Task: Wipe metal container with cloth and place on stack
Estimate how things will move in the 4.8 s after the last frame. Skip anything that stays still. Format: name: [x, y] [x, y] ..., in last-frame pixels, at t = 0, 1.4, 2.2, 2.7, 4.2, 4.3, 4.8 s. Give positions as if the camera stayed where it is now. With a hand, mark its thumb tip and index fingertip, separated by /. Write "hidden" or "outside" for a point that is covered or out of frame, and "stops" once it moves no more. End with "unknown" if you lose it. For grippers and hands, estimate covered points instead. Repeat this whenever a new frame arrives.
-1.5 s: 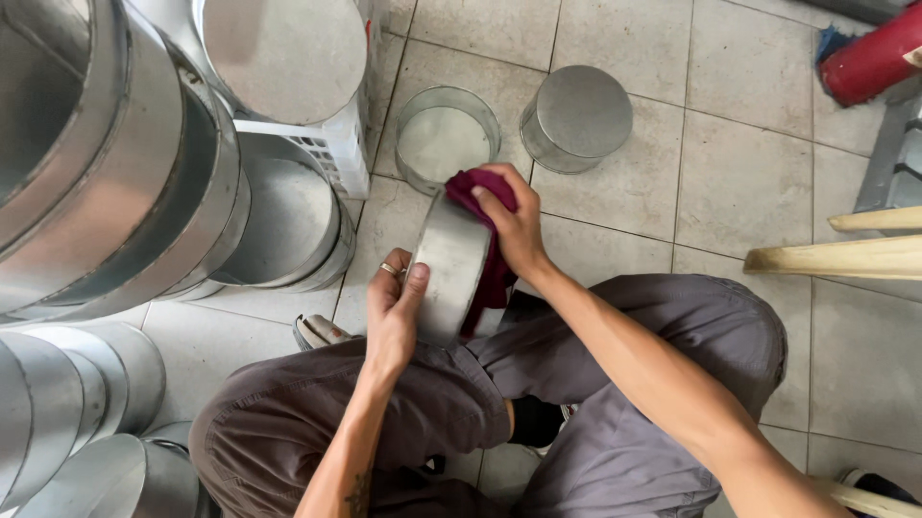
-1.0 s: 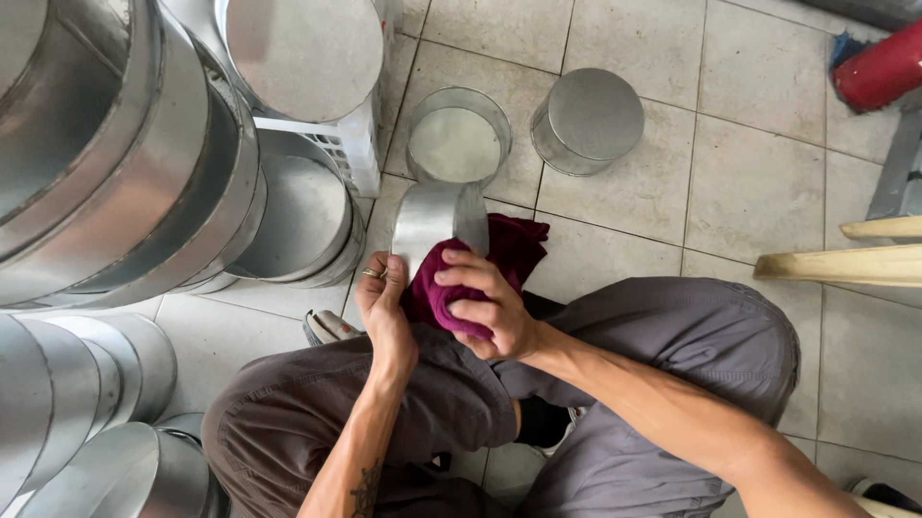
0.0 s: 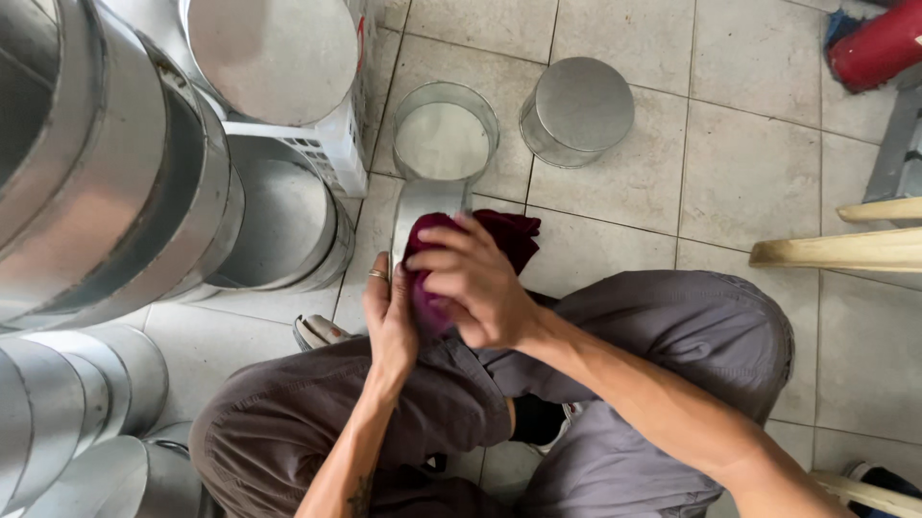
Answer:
round metal pan: [432, 245] [435, 277] [418, 267] [439, 277] [467, 254] [467, 249] [429, 273]
maroon cloth: [461, 259] [480, 247] [464, 262] [471, 242] [511, 217] [508, 227] [482, 242]
left hand: [407, 263]/[416, 257] [417, 275]/[407, 256] [377, 260]/[418, 244] [431, 285]/[436, 273] [437, 287]/[434, 275] [450, 259]/[423, 244] [399, 274]/[413, 287]
right hand: [427, 303]/[418, 288] [447, 219]/[436, 204] [415, 322]/[402, 291] [457, 230]/[438, 212] [516, 166]/[492, 169] [529, 168]/[511, 173] [450, 224]/[436, 212]

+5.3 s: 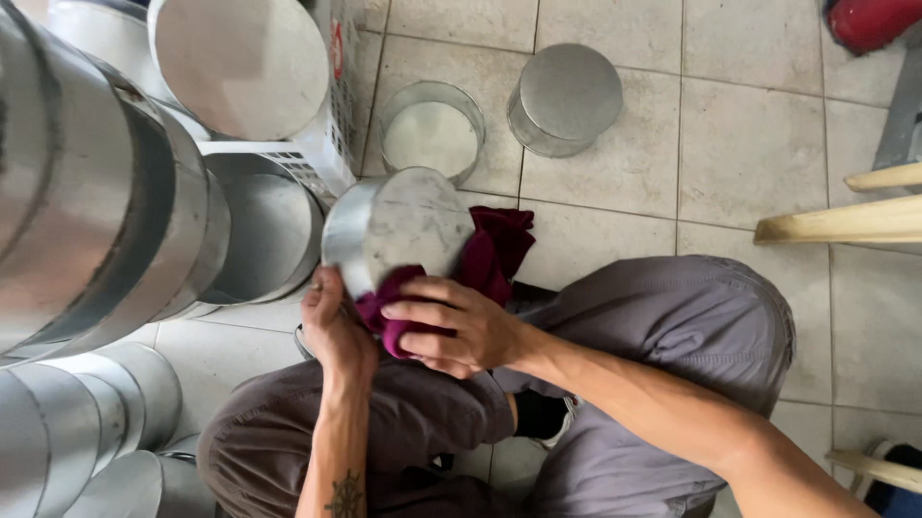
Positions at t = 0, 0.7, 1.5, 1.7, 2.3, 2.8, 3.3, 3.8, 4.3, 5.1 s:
round metal pan: [401, 242] [407, 263] [437, 273] [431, 287] [421, 291] [440, 299] [419, 265] [425, 273] [423, 266] [423, 255]
maroon cloth: [458, 276] [465, 245] [478, 248] [470, 253] [472, 272] [490, 272] [462, 268] [458, 240] [463, 215] [451, 258]
left hand: [324, 267]/[334, 283] [358, 278]/[363, 287] [418, 292]/[417, 310] [415, 295]/[413, 315] [430, 274]/[417, 289] [420, 302]/[414, 289] [405, 258]/[412, 271] [412, 274]/[421, 285] [374, 279]/[388, 290] [341, 263]/[366, 275]
right hand: [424, 361]/[397, 340] [451, 222]/[445, 204] [453, 213]/[437, 202] [423, 273]/[407, 267] [426, 237]/[425, 248] [441, 224]/[442, 239] [429, 238]/[423, 220] [435, 221]/[415, 213] [467, 230]/[459, 207] [421, 260]/[405, 240]

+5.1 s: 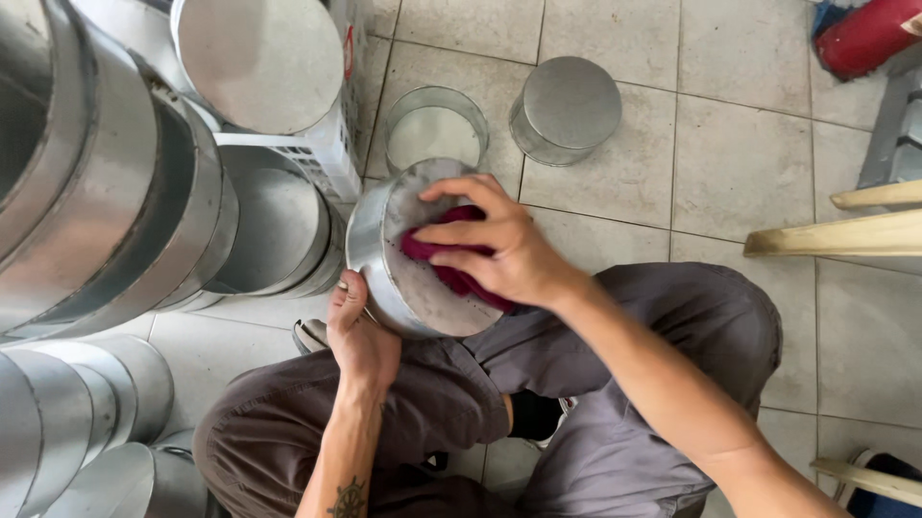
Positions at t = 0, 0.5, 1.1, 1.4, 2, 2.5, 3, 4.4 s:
round metal pan: [429, 250] [420, 255] [403, 240] [423, 258] [418, 250] [448, 273] [461, 300] [448, 307]
maroon cloth: [458, 253] [444, 191] [465, 241] [456, 229] [482, 222] [494, 242] [498, 251] [493, 262]
left hand: [348, 256]/[372, 268] [352, 265]/[370, 271] [355, 277]/[365, 267] [386, 277]/[395, 275] [378, 300]/[389, 306] [431, 296]/[442, 295] [436, 322]/[431, 341] [408, 275]/[413, 293]
right hand: [429, 254]/[414, 233] [448, 204]/[439, 163] [440, 327]/[398, 306] [445, 227]/[412, 210] [479, 180]/[467, 153] [480, 188]/[456, 184] [470, 209]/[452, 212] [442, 235]/[468, 263]

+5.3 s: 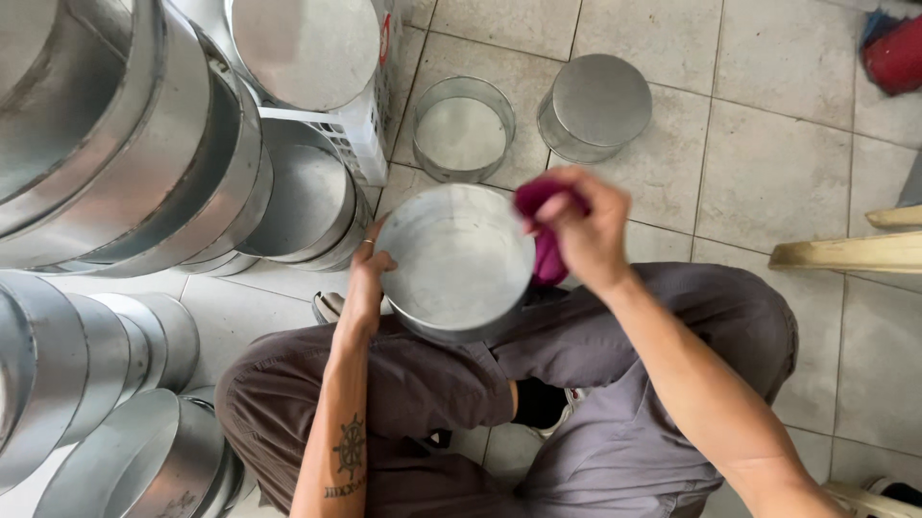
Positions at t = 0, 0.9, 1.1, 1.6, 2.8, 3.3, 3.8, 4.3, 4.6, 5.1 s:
round metal pan: [455, 262] [464, 262] [467, 259] [463, 259] [433, 247] [416, 244] [427, 258] [409, 231] [414, 244] [462, 264]
maroon cloth: [543, 227] [530, 218] [451, 279] [537, 250] [490, 328] [509, 244] [506, 296] [460, 310] [494, 268] [465, 199]
left hand: [400, 262]/[392, 207] [412, 266]/[410, 195] [406, 273]/[400, 197] [412, 256]/[405, 203] [423, 254]/[395, 212] [393, 269]/[365, 211] [412, 277]/[395, 214] [394, 269]/[364, 211] [398, 273]/[373, 213] [404, 264]/[397, 206]
right hand: [543, 202]/[529, 197] [568, 199]/[518, 159] [466, 306]/[440, 231] [445, 314]/[438, 297] [438, 290]/[431, 303] [444, 294]/[440, 283] [457, 264]/[450, 267] [438, 309]/[425, 309] [498, 259]/[481, 254] [467, 209]/[477, 212]

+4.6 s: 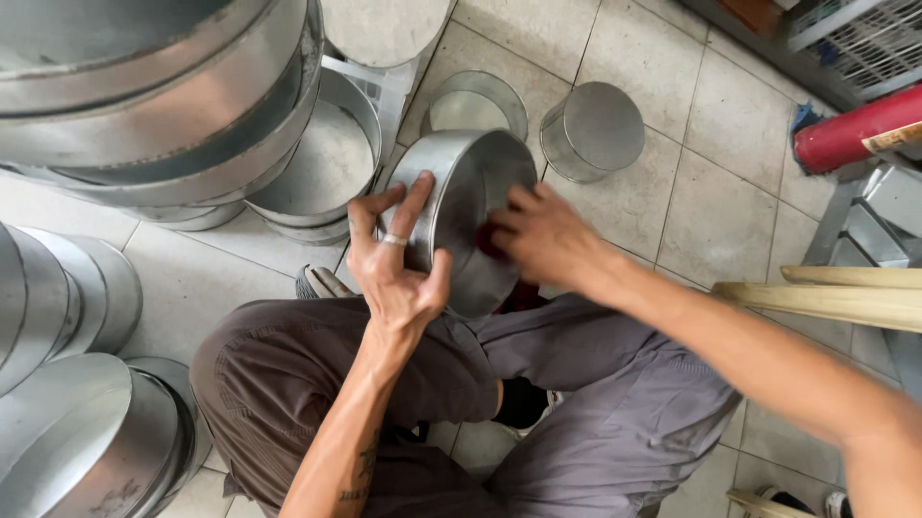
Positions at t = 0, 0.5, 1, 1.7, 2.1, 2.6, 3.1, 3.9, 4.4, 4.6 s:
round metal pan: [462, 220] [495, 250] [499, 298] [496, 292] [497, 273] [319, 430] outside outside outside outside
maroon cloth: [504, 262] [496, 188] [489, 210] [469, 207] [528, 248] [498, 242] [485, 268] [474, 270] stops
left hand: [435, 248]/[430, 180] [436, 241]/[436, 180] [444, 237]/[452, 206] [439, 219]/[443, 207] [435, 243]/[426, 199] [190, 480]/[165, 411] outside outside outside outside
right hand: [512, 253]/[498, 245] [501, 197]/[508, 202] [448, 232]/[466, 237] [482, 212]/[490, 222] [540, 249]/[535, 247] [519, 210]/[520, 211] [454, 261]/[440, 266] [115, 461]/[78, 449] [156, 465]/[97, 428] [177, 469]/[116, 462]

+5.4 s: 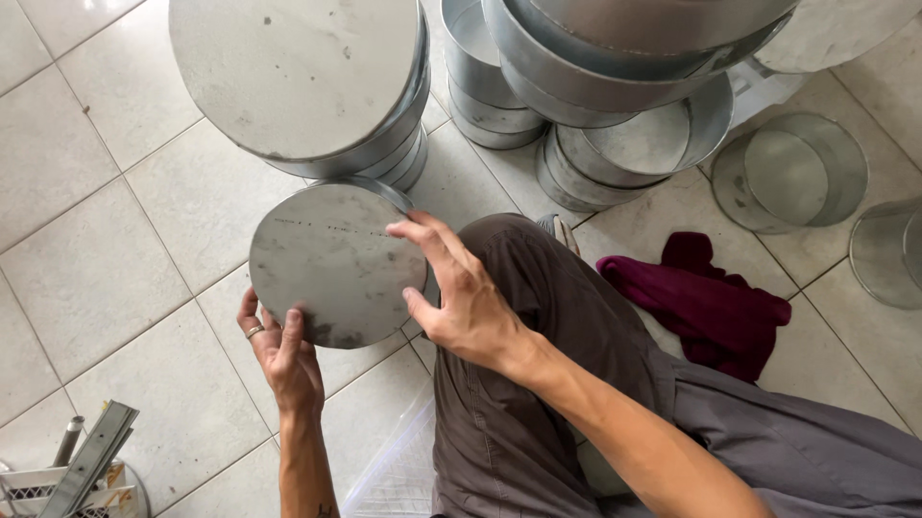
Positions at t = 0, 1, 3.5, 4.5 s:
round metal pan: [339, 265] [383, 246] [383, 246] hidden
maroon cloth: [697, 304] [697, 304] outside outside
left hand: [293, 312]/[254, 288] [531, 346]/[539, 333] [912, 392]/[891, 381] outside
right hand: [411, 291]/[387, 225] [743, 293]/[742, 258] outside outside

